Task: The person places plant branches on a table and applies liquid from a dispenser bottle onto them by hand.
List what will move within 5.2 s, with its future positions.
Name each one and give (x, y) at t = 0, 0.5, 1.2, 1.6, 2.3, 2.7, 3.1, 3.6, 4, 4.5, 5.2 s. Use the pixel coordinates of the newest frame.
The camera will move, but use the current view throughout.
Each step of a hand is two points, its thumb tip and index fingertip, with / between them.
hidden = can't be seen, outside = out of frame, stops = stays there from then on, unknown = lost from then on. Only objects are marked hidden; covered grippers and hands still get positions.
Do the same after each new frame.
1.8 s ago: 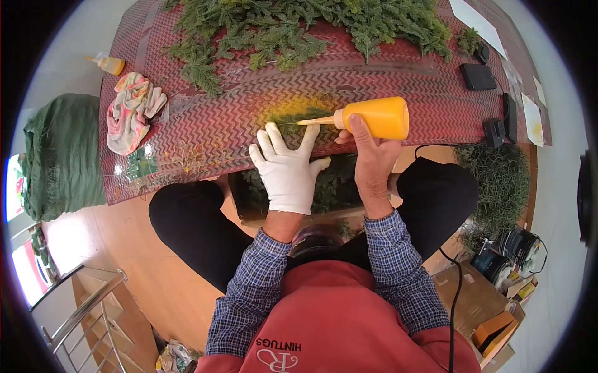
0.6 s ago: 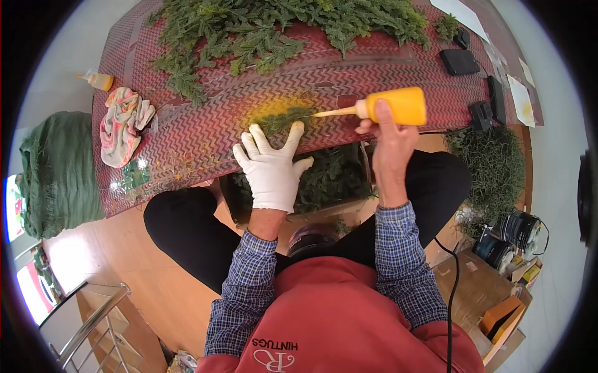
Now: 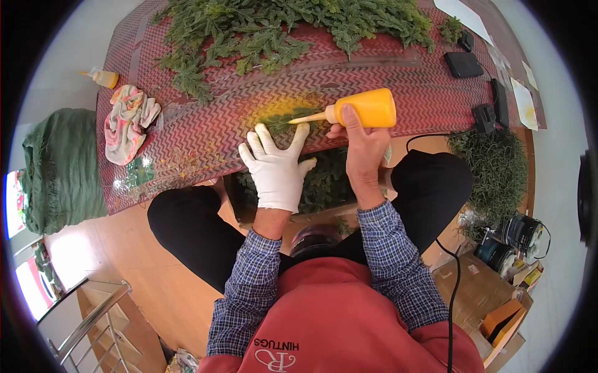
yellow squeeze bottle with long nozzle: (361, 110) (391, 109) (401, 110) (376, 111) (372, 110) (386, 110) (416, 111) (458, 111) (457, 110) (454, 108) (451, 104)
green pine sprig: (289, 120) (289, 120) (289, 120) (289, 120) (289, 120) (289, 120) (289, 120) (300, 126) (297, 126) (309, 128) hidden
right hand: (352, 106)/(347, 105) (385, 102)/(380, 101) (393, 103)/(385, 102) (368, 104)/(363, 103) (362, 104)/(357, 103) (379, 103)/(374, 102) (412, 100)/(405, 99) (464, 105)/(449, 98) (466, 106)/(449, 98) (463, 104)/(446, 97) (462, 101)/(445, 95)

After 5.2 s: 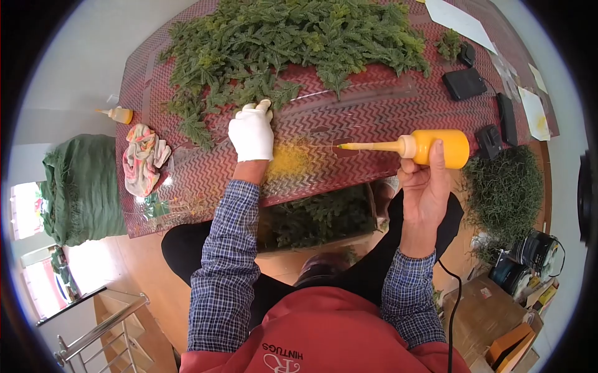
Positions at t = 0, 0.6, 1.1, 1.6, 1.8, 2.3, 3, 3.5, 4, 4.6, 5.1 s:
yellow squeeze bottle with long nozzle: (433, 148) (422, 151) (383, 156) (314, 149) (312, 155) (333, 149) (337, 149) (331, 149) (363, 146) (349, 152) (363, 142)
green pine sprig: (278, 94) (277, 166) stops
left hand: (268, 111)/(263, 103) (250, 186)/(255, 174) (300, 201)/(275, 170) (298, 203)/(277, 172) (297, 203)/(276, 171) (298, 204)/(278, 171) (296, 205)/(278, 172) (296, 205)/(278, 172) (294, 205)/(279, 172) (294, 205)/(278, 172) (291, 208)/(273, 172)
right hand: (444, 144)/(426, 137) (430, 145)/(412, 139) (368, 154)/(363, 147) (301, 154)/(302, 149) (300, 157)/(300, 154) (320, 150)/(321, 146) (324, 150)/(325, 145) (316, 150)/(319, 146) (353, 144)/(352, 141) (334, 150)/(333, 147) (349, 139)/(349, 136)

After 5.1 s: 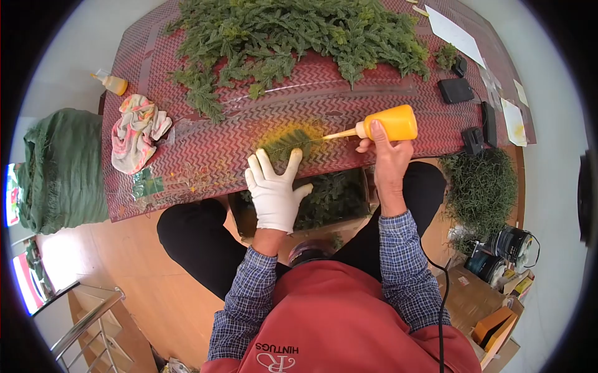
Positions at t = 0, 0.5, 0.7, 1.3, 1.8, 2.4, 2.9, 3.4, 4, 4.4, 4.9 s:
yellow squeeze bottle with long nozzle: (386, 125) (406, 100) (409, 97) (404, 91) (397, 94) (372, 102) (335, 116) (358, 112) (346, 118) (368, 115) (373, 116)
green pine sprig: (289, 144) (306, 154) hidden hidden hidden hidden hidden hidden hidden hidden hidden
green pine sprig: hidden (263, 79) (263, 79) (271, 82) (280, 145) (277, 140) stops
left hand: (304, 185)/(292, 147) (289, 175)/(294, 155) (299, 204)/(307, 190) (267, 107)/(259, 105) (256, 154)/(253, 143) (309, 173)/(287, 140) (304, 171)/(287, 141) unknown
right hand: (376, 121)/(373, 119) (414, 93)/(401, 92) (418, 90)/(403, 88) (414, 87)/(400, 85) (406, 86)/(391, 86) (370, 100)/(357, 99) (322, 119)/(321, 118) (347, 112)/(346, 110) (335, 117)/(333, 116) (357, 111)/(354, 111) (365, 112)/(361, 112)

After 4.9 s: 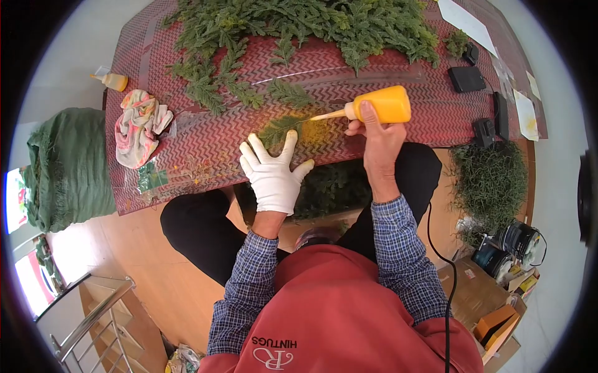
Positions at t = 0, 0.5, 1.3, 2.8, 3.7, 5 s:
yellow squeeze bottle with long nozzle: (377, 106) (413, 94) (422, 94) (327, 121) (344, 137) (356, 137)
green pine sprig: (290, 94) (290, 94) (297, 96) (286, 143) (281, 144) (281, 144)
right hand: (369, 102)/(365, 101) (406, 89)/(398, 88) (427, 89)/(412, 85) (321, 121)/(314, 116) (333, 140)/(330, 133) (339, 137)/(339, 133)

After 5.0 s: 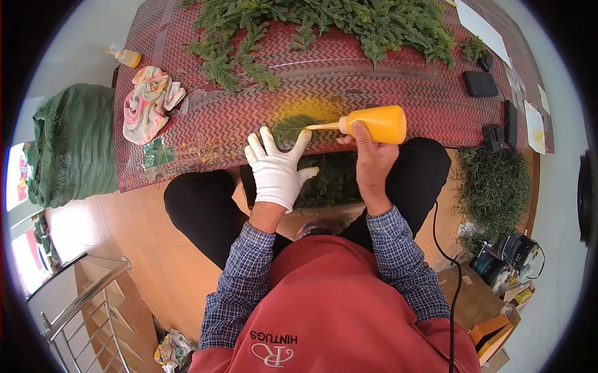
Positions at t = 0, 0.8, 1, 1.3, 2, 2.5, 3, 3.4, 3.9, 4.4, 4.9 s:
yellow squeeze bottle with long nozzle: (372, 125) (395, 127) (400, 129) (378, 123) (397, 125) (394, 123) (403, 125) (429, 109) (431, 109) (430, 106) (427, 107)
green pine sprig: (262, 76) (262, 76) (262, 76) (262, 76) (262, 76) (262, 76) (262, 76) (262, 76) (262, 76) (262, 72) (295, 135)
right hand: (356, 123)/(356, 120) (382, 123)/(382, 118) (386, 124)/(383, 119) (364, 122)/(362, 118) (383, 120)/(381, 116) (381, 120)/(379, 115) (391, 120)/(389, 116) (424, 103)/(415, 100) stops

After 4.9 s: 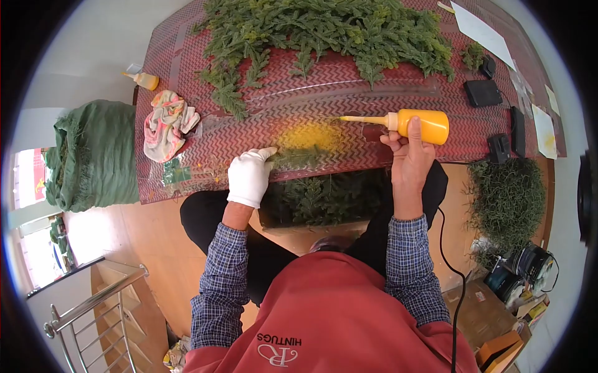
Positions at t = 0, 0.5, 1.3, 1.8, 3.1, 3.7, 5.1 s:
yellow squeeze bottle with long nozzle: (417, 125) (415, 125) (411, 123) (347, 123) (378, 124) (378, 122) (377, 117)
green pine sprig: (297, 158) (294, 143) (294, 137) stops
left hand: (271, 163)/(273, 152) (265, 158)/(262, 142) (315, 173)/(300, 140) stops
right hand: (418, 120)/(407, 117) (416, 121)/(403, 116) (408, 122)/(397, 117) (335, 124)/(334, 121) (370, 119)/(366, 119) stops

